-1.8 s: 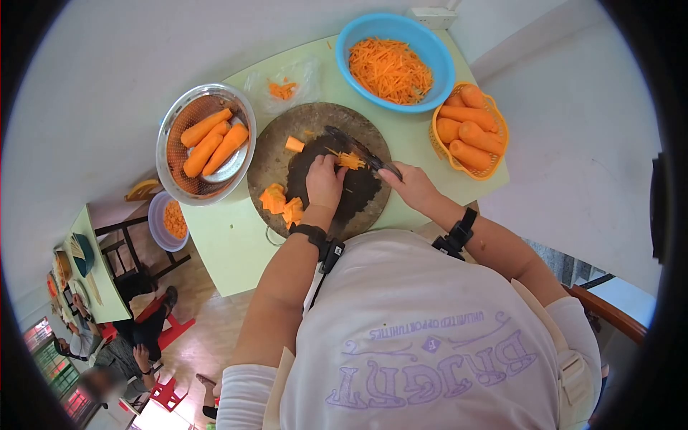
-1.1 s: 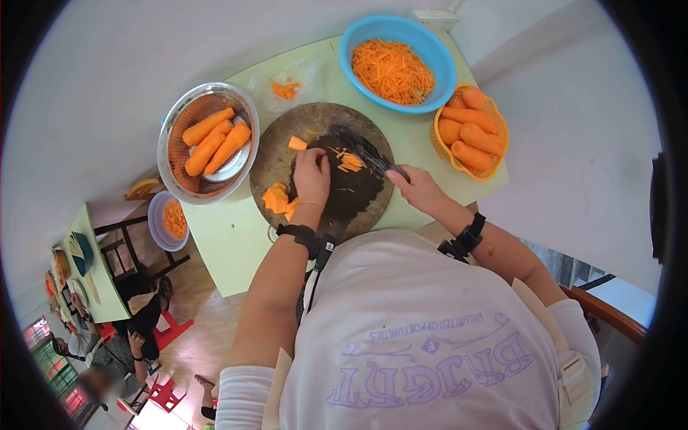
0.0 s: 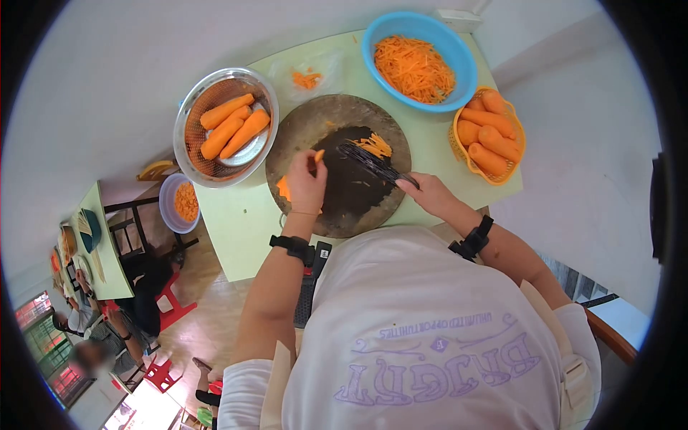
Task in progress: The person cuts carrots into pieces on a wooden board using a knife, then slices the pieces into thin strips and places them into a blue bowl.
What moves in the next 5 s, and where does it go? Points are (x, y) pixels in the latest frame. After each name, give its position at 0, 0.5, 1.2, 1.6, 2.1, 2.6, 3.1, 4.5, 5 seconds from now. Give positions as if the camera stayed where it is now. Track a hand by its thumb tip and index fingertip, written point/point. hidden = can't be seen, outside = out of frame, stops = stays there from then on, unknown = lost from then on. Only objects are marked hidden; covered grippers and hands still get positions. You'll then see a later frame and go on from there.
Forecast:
dark kitchen knife: (374, 163) (377, 164) (389, 154) (376, 154) (374, 161) (371, 154) (366, 156) (372, 158) (372, 158)
flat carrot piece: (317, 157) (297, 211) (335, 182) (357, 166) (359, 166) (361, 163) stops
left hand: (321, 164)/(316, 157) (300, 215)/(294, 208) (355, 163)/(356, 156) (352, 178)/(349, 164) (355, 173)/(356, 163) (358, 168)/(358, 161) (358, 166)/(359, 160) stops
right hand: (399, 183)/(406, 190) (400, 181)/(408, 191) (415, 171)/(423, 175) (400, 176)/(411, 180) (397, 176)/(409, 178) (391, 168)/(401, 169) (387, 175)/(395, 171) (393, 177)/(405, 174) (391, 175)/(401, 171)

